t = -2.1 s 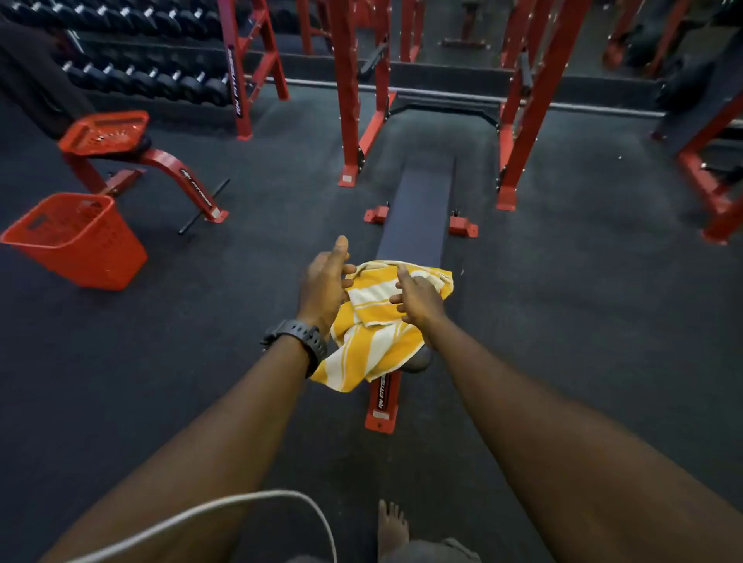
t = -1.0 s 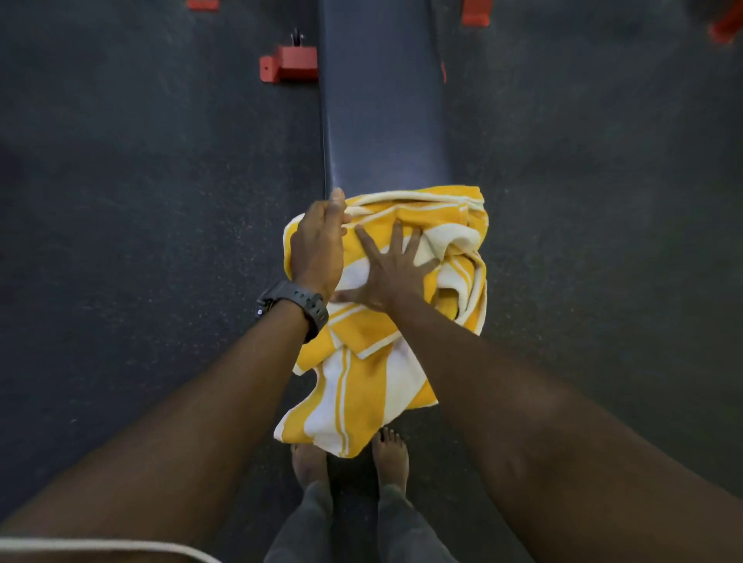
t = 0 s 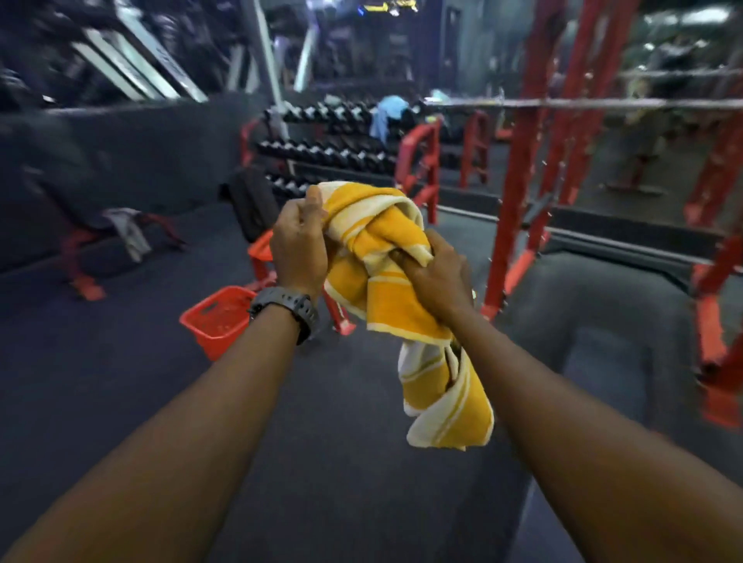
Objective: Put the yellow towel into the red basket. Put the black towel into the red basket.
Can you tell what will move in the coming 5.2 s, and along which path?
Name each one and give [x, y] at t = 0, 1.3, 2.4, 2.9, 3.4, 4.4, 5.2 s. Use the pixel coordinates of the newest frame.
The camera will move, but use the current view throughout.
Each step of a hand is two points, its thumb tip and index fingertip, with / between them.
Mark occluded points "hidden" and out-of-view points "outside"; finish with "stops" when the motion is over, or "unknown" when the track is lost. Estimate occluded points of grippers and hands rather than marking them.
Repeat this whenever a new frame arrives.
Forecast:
yellow and white striped towel: [392, 290] [185, 218] [186, 239] [217, 303] [238, 335] stops
left hand: [302, 186]/[317, 216] [104, 138]/[119, 155] [143, 187]/[151, 196] [175, 245]/[181, 254] [181, 255]/[186, 263] [169, 140]/[177, 148] [153, 138]/[161, 147]
right hand: [386, 243]/[399, 233] [170, 161]/[186, 159] [175, 203]/[182, 200] [200, 262]/[207, 262] [210, 268]/[216, 273] [214, 153]/[209, 163] [191, 150]/[189, 163]

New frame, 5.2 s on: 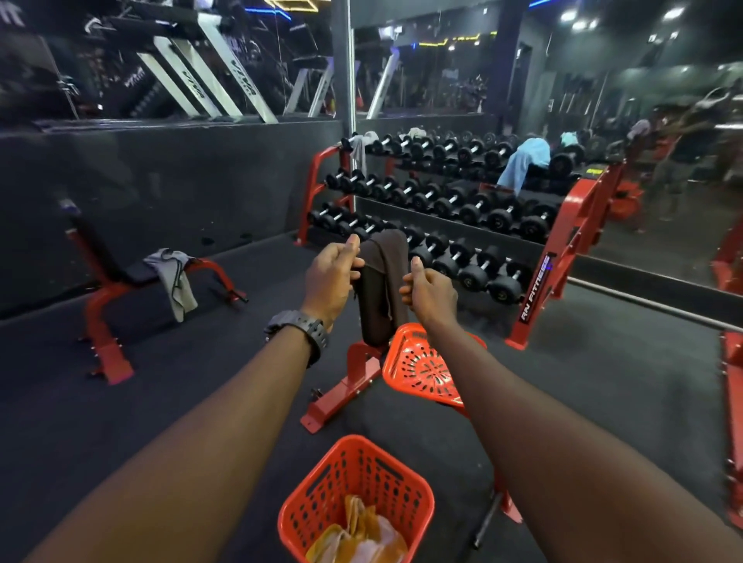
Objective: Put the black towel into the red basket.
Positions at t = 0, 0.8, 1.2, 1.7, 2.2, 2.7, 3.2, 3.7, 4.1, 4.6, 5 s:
black towel: [383, 273] [383, 273] [383, 273] [383, 273] [378, 269] [367, 244] [313, 238] [275, 316] [292, 380] [316, 445] [308, 438]
left hand: [347, 233]/[358, 253] [271, 190]/[283, 204] [306, 183]/[317, 196] [347, 191]/[356, 205] [369, 202]/[374, 213] [358, 186]/[368, 198] [315, 167]/[328, 184] [309, 247]/[316, 267] [337, 330]/[337, 350] [357, 425]/[352, 437] [370, 376]/[365, 390]
right hand: [412, 256]/[397, 281] [337, 223]/[329, 239] [351, 212]/[345, 227] [372, 220]/[368, 234] [370, 234]/[390, 231] [373, 213]/[379, 210] [338, 200]/[346, 195] [315, 289]/[330, 281] [336, 372]/[352, 370] [345, 447]/[359, 461] [380, 418]/[366, 427]

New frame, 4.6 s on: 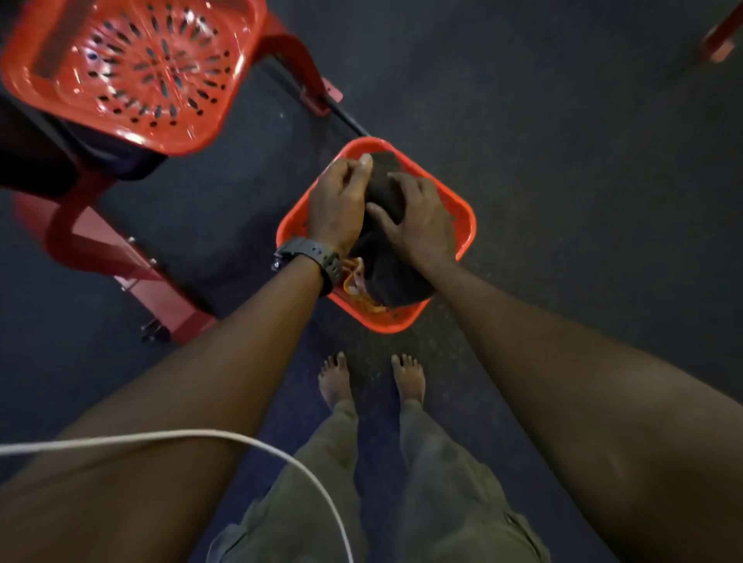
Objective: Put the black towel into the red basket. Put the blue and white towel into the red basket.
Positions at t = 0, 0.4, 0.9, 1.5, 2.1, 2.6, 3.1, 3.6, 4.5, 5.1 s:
black towel: [385, 250] [402, 252] hidden hidden hidden hidden hidden hidden hidden hidden
left hand: [367, 157]/[374, 179] outside/[376, 45] unknown
right hand: [377, 204]/[394, 184] [425, 51]/[408, 112] unknown

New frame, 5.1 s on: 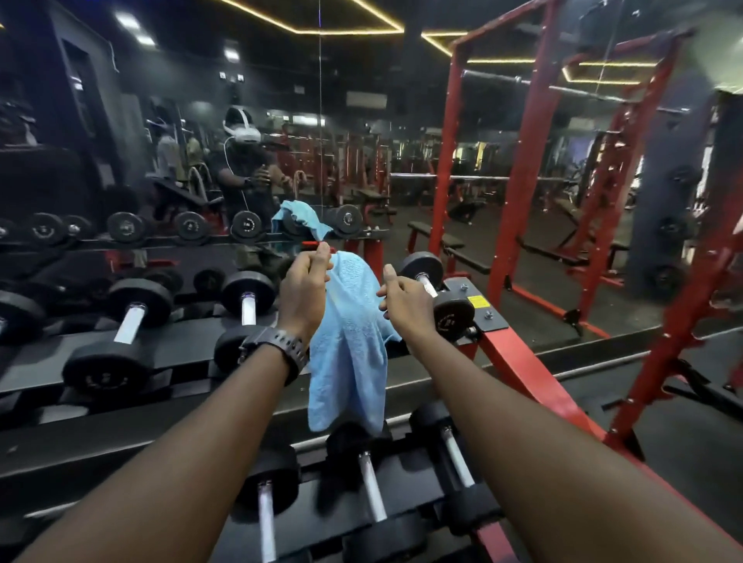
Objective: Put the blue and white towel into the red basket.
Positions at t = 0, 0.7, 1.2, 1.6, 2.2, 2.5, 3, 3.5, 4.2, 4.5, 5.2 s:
light blue towel: [349, 339] [350, 332] [334, 254] [98, 344] hidden hidden hidden hidden hidden hidden outside
left hand: [327, 242]/[339, 264] [315, 244]/[328, 256] [287, 162]/[295, 186] outside unknown
right hand: [388, 265]/[378, 298] [342, 299]/[340, 290] [307, 171]/[325, 187] [40, 187]/[87, 212] unknown

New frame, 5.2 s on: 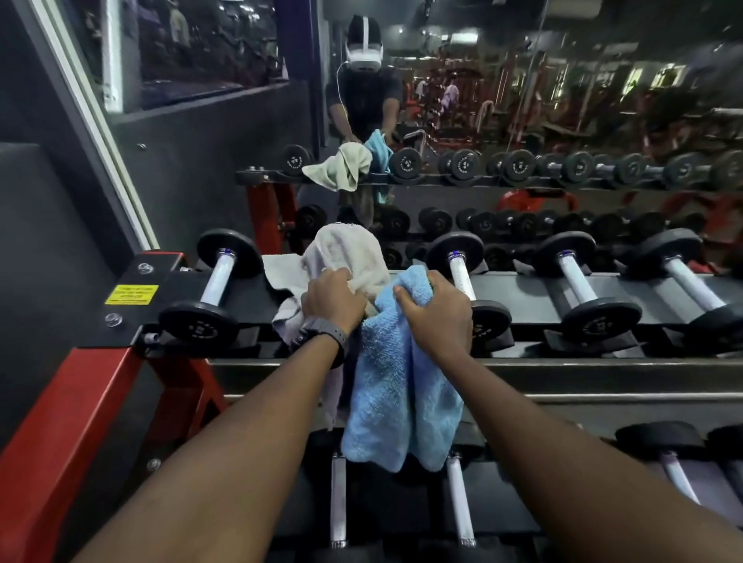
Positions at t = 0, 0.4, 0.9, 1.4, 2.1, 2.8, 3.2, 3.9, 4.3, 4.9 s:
light blue towel: [401, 371] [506, 323] hidden hidden hidden hidden hidden hidden hidden hidden
greyish white towel: [337, 284] [404, 268] outside hidden hidden hidden hidden hidden hidden hidden
left hand: [361, 289]/[349, 284] [416, 148]/[381, 161] outside unknown
right hand: [401, 282]/[417, 287] [527, 188]/[534, 203] unknown

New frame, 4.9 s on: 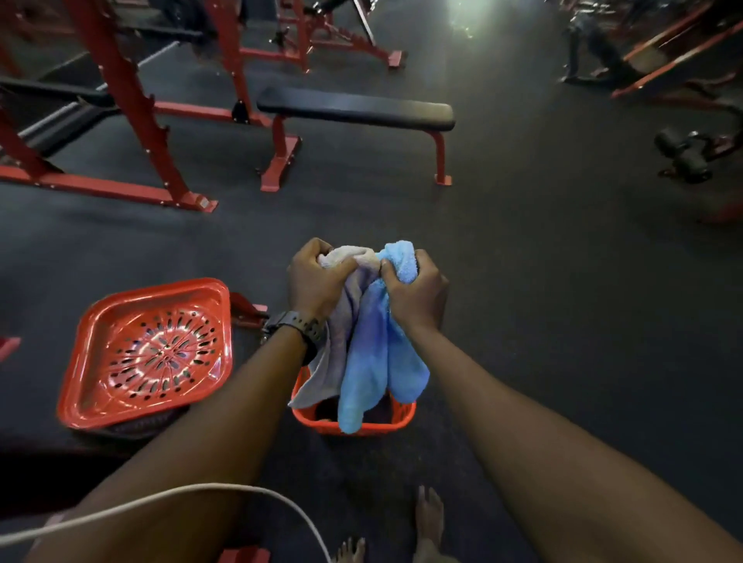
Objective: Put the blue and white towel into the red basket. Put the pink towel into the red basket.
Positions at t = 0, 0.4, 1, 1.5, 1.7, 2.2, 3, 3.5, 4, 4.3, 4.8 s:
light blue towel: [381, 339] [387, 322] [378, 362] [391, 331] [391, 331] hidden hidden hidden hidden hidden hidden
greyish white towel: [334, 325] [368, 310] [361, 356] [361, 331] [361, 331] hidden hidden hidden hidden hidden hidden
left hand: [355, 259]/[336, 264] [366, 295]/[355, 298] [357, 348]/[348, 346] [346, 236]/[343, 242] [353, 133]/[354, 144] outside unknown
right hand: [384, 262]/[396, 267] [380, 296]/[388, 297] [374, 352]/[379, 348] [371, 241]/[370, 257] [389, 146]/[382, 169] outside unknown

